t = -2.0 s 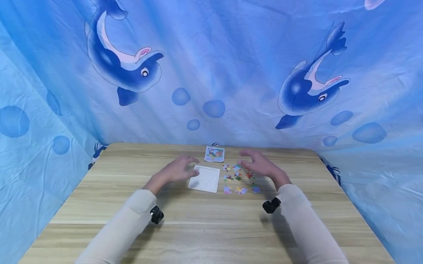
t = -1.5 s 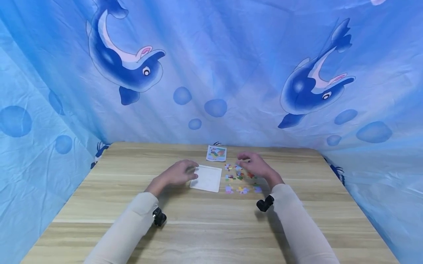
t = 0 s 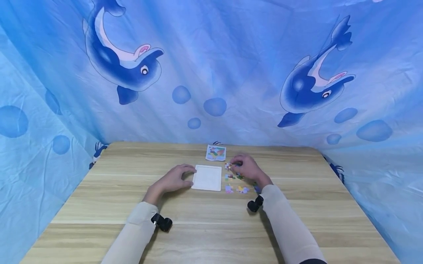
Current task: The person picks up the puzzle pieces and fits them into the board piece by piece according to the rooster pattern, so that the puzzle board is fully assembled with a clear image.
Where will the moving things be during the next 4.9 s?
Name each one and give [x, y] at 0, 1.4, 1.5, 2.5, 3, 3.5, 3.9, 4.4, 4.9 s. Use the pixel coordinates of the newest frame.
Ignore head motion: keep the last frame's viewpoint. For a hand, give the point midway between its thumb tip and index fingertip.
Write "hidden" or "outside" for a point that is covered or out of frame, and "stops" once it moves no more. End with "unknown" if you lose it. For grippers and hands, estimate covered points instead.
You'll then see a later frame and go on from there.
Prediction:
lilac and red corner puzzle piece: [228, 166] [205, 170] [204, 170] [200, 171] stops
right hand: [227, 167] [204, 170] [203, 169] [199, 171] [200, 170] [221, 167] [239, 164] [240, 166] [238, 168]

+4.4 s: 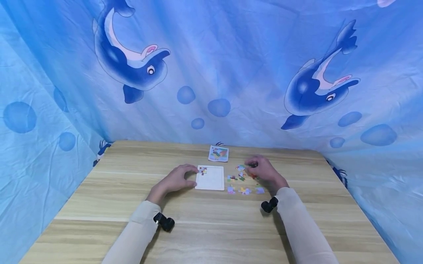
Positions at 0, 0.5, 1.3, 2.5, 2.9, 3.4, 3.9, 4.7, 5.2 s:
light blue edge puzzle piece: [241, 168] [241, 168] [237, 165] [214, 169] [211, 169] stops
right hand: [242, 168] [240, 169] [237, 166] [213, 170] [210, 171] [209, 171] [209, 171] [221, 169] [250, 168]

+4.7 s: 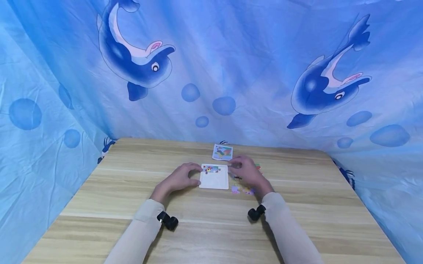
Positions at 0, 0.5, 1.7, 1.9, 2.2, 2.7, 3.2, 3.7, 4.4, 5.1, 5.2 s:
green and red corner puzzle piece: [258, 166] [258, 166] [257, 167] [256, 167] [256, 166] [247, 166] [233, 168] [225, 168] [222, 169] stops
right hand: [225, 167] [254, 167] [257, 168] [257, 168] [255, 167] [245, 165] [232, 167] [224, 168] [221, 170] stops

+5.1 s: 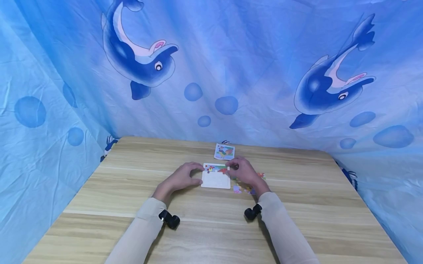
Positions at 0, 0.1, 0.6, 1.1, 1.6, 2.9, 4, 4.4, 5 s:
multicolored edge puzzle piece: [237, 177] [237, 177] [237, 177] [237, 177] [238, 177] [238, 177] [220, 175] [212, 174] [209, 174]
right hand: [222, 170] [222, 170] [230, 170] [238, 177] [237, 180] [236, 180] [218, 176] [211, 175] [208, 177]

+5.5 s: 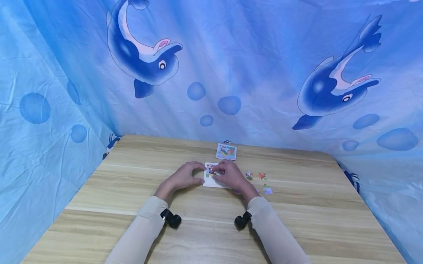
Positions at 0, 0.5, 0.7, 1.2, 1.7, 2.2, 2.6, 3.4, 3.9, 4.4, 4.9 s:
green patterned center puzzle piece: [249, 176] [249, 176] [249, 176] [249, 176] [249, 176] [249, 176] [250, 176] [250, 176] [250, 175] [249, 173] [235, 172]
right hand: [209, 175] [205, 175] [205, 175] [204, 175] [213, 173] [241, 174] [252, 177] [250, 178] [250, 178] [249, 175] [234, 173]

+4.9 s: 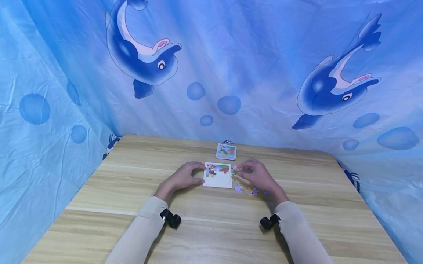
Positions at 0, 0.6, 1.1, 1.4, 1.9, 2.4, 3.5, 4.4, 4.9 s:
green patterned center puzzle piece: [235, 172] [224, 173] [218, 173] stops
right hand: [234, 173] [224, 175] [217, 175] [217, 176] [216, 175] [215, 175] [215, 175] [256, 173] [265, 177]

